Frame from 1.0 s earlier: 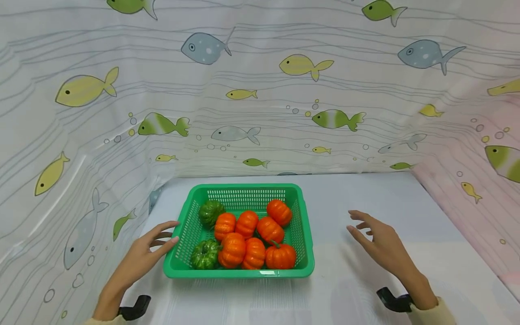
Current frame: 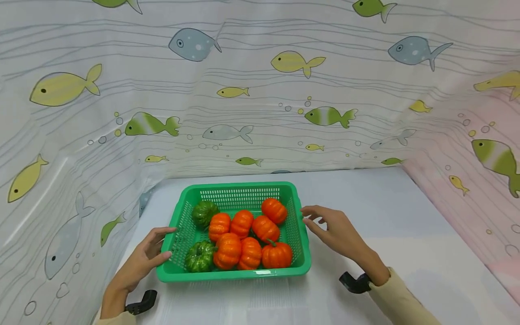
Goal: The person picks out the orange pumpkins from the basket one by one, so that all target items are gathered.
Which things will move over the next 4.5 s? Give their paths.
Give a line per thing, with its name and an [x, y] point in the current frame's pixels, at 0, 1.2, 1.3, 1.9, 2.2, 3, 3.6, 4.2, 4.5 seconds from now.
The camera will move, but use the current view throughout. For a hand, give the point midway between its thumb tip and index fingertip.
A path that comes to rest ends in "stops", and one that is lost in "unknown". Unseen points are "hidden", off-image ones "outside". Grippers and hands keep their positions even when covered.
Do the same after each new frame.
orange pumpkin: [227, 251] [227, 251] [227, 251] [227, 251] [228, 251] [228, 253] [227, 245] [243, 223] [259, 215]
right hand: [298, 218] [248, 225] [244, 227] [216, 249] [214, 253] [219, 256] [218, 247] [236, 225] [253, 216]

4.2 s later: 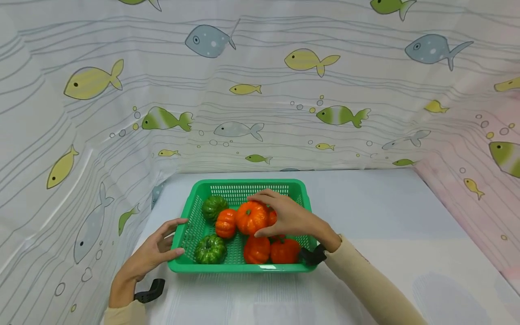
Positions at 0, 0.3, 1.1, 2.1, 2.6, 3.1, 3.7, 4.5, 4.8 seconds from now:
orange pumpkin: [252, 218] [269, 212] [308, 195] [332, 189] [335, 191] stops
right hand: [246, 220] [262, 212] [304, 196] [328, 188] [332, 190] [333, 192] [332, 179] [289, 181] [268, 189]

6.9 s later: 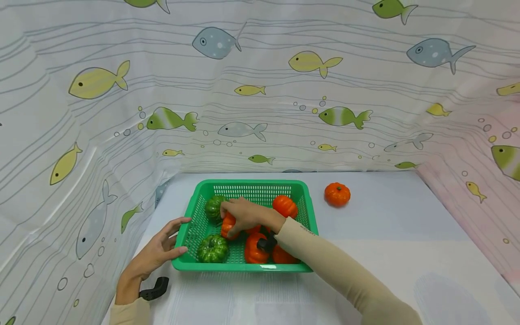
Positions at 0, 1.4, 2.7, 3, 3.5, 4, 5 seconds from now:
orange pumpkin: [231, 225] [235, 215] [263, 202] [273, 197] [293, 192] [317, 192] [363, 194]
right hand: [220, 229] [225, 215] [258, 200] [269, 196] [290, 192] [316, 191] [363, 193]

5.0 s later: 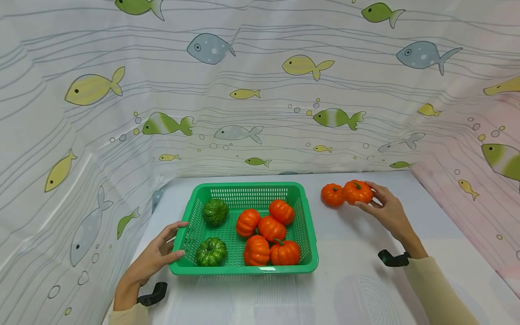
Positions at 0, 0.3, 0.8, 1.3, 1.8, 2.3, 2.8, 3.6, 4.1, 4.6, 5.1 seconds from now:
right hand: [358, 193] [363, 192] [362, 193] [361, 195] [361, 185] [338, 180] [307, 180] [264, 202] [247, 218] [238, 223] [235, 224]

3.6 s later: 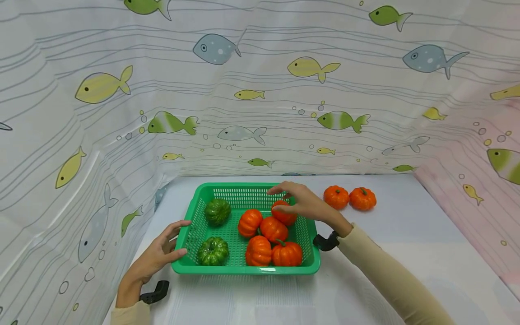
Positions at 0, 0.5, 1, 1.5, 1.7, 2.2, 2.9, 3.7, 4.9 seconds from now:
orange pumpkin: [250, 223] [250, 223] [245, 222] [242, 225] [241, 228] [241, 227] [240, 220] [262, 205] [307, 195]
right hand: [267, 203] [250, 218] [240, 223] [237, 224] [235, 227] [233, 229] [231, 223] [254, 205] [303, 194]

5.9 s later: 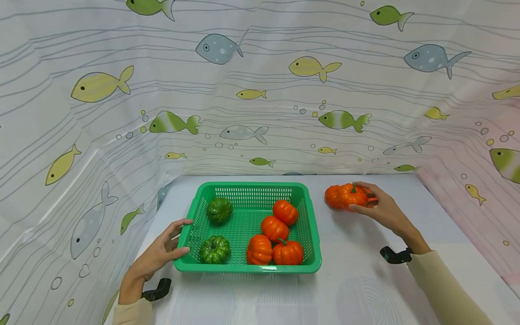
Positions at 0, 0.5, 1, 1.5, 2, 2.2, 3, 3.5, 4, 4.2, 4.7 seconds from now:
orange pumpkin: [353, 197] [380, 198] [394, 197] [390, 198] stops
right hand: [350, 196] [380, 196] [393, 193] [390, 194] [392, 193] [396, 186] [357, 172] [326, 178] [301, 185] [292, 189] [273, 201]

